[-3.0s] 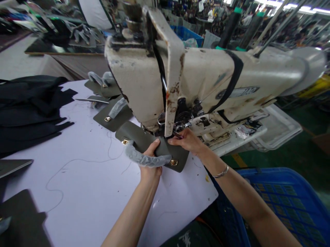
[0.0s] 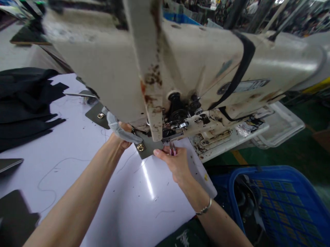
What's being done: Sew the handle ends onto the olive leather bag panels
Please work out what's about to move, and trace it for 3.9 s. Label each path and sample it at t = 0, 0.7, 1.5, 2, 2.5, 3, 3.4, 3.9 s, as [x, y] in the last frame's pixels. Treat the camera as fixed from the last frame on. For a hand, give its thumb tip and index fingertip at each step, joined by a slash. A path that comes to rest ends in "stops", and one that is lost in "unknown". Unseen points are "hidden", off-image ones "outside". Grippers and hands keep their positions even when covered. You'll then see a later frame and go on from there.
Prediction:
olive leather panel with wrapped handle: [138, 136] [140, 138] [136, 135] [130, 130] [122, 126] [110, 137] [117, 159] [133, 156]
pink thread snips: [172, 149] [172, 147] [170, 146] [163, 146] [163, 146] [167, 145] [172, 141] [172, 142]
left hand: [138, 114]/[140, 113] [144, 121]/[142, 117] unknown
right hand: [154, 151]/[157, 157] [156, 145]/[157, 157] [155, 141]/[152, 150] [152, 137]/[147, 150] [152, 137]/[147, 149] [154, 140]/[156, 155] [158, 142]/[167, 151] [160, 143]/[172, 153]

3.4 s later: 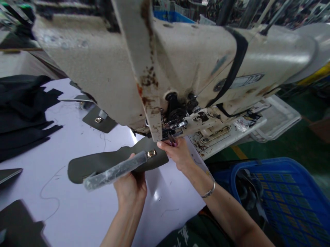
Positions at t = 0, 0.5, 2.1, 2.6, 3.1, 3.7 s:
olive leather panel with wrapped handle: [119, 162] [134, 158] [120, 164] [121, 160] [112, 155] [108, 169]
pink thread snips: [172, 141] [172, 141] [174, 149] [171, 145] [165, 145] [164, 143]
left hand: [138, 156]/[131, 158] [143, 171]/[140, 171] unknown
right hand: [159, 143]/[167, 151] [160, 143]/[172, 152] [159, 147]/[157, 154] [157, 141]/[154, 148] [154, 139]/[149, 147] [151, 137]/[149, 145]

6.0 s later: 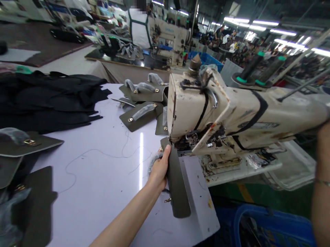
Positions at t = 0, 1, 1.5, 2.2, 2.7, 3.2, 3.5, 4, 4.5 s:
olive leather panel with wrapped handle: [175, 178] [150, 136] stops
olive leather panel with wrapped handle: [22, 143] outside [37, 147] [141, 185] [154, 155] [157, 140] [157, 135] stops
pink thread snips: hidden hidden [134, 203] [167, 163] [185, 173] [182, 159] stops
left hand: [170, 147]/[174, 151] [39, 150]/[43, 145] [57, 138]/[29, 109] [138, 182]/[137, 177] [150, 158]/[149, 152] [155, 141]/[151, 137] [158, 134]/[154, 131] stops

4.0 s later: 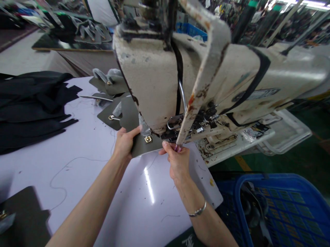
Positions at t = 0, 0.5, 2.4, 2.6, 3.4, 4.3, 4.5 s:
olive leather panel with wrapped handle: [131, 133] [131, 133] [131, 133] [131, 133] [137, 133] [126, 124] [125, 124]
olive leather panel with wrapped handle: [140, 128] [140, 128] [114, 173] [113, 174] [142, 159] [136, 164] [136, 164]
pink thread snips: [177, 147] [177, 148] [176, 155] [178, 151] [178, 156] [146, 136] [147, 136]
left hand: [144, 125]/[140, 124] [144, 126]/[138, 126] [147, 164]/[143, 161] [149, 162]/[140, 160] [146, 136]/[151, 131] [123, 135]/[127, 126] [123, 132]/[127, 125]
right hand: [163, 140]/[163, 150] [163, 141]/[163, 153] [167, 150]/[170, 164] [168, 149]/[173, 161] [165, 152]/[164, 158] [148, 135]/[140, 135] [149, 135]/[142, 136]

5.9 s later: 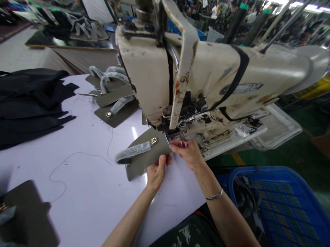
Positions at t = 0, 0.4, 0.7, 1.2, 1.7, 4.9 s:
olive leather panel with wrapped handle: [144, 153] [146, 153] [145, 153] [146, 153] [146, 153] [125, 159]
pink thread snips: [183, 141] [183, 141] [183, 138] [185, 139] [181, 149] [169, 140]
left hand: [165, 154]/[168, 162] [163, 153]/[166, 158] [163, 154]/[166, 160] [167, 153]/[165, 153] [167, 152]/[166, 156] unknown
right hand: [168, 147]/[169, 145] [170, 146]/[168, 143] [166, 146]/[168, 140] [168, 146]/[170, 142] [167, 151]/[167, 159] [158, 135]/[154, 144]

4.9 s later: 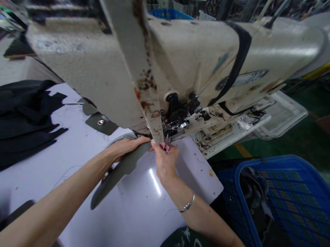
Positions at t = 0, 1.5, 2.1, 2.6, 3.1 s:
olive leather panel with wrapped handle: [121, 169] [172, 171] [167, 174] stops
pink thread snips: [167, 144] [179, 144] [179, 149] [184, 149] [186, 149]
right hand: [154, 140]/[151, 150] [160, 154]/[166, 157] [162, 154]/[162, 153] [169, 157]/[168, 155] [168, 156]/[171, 162]

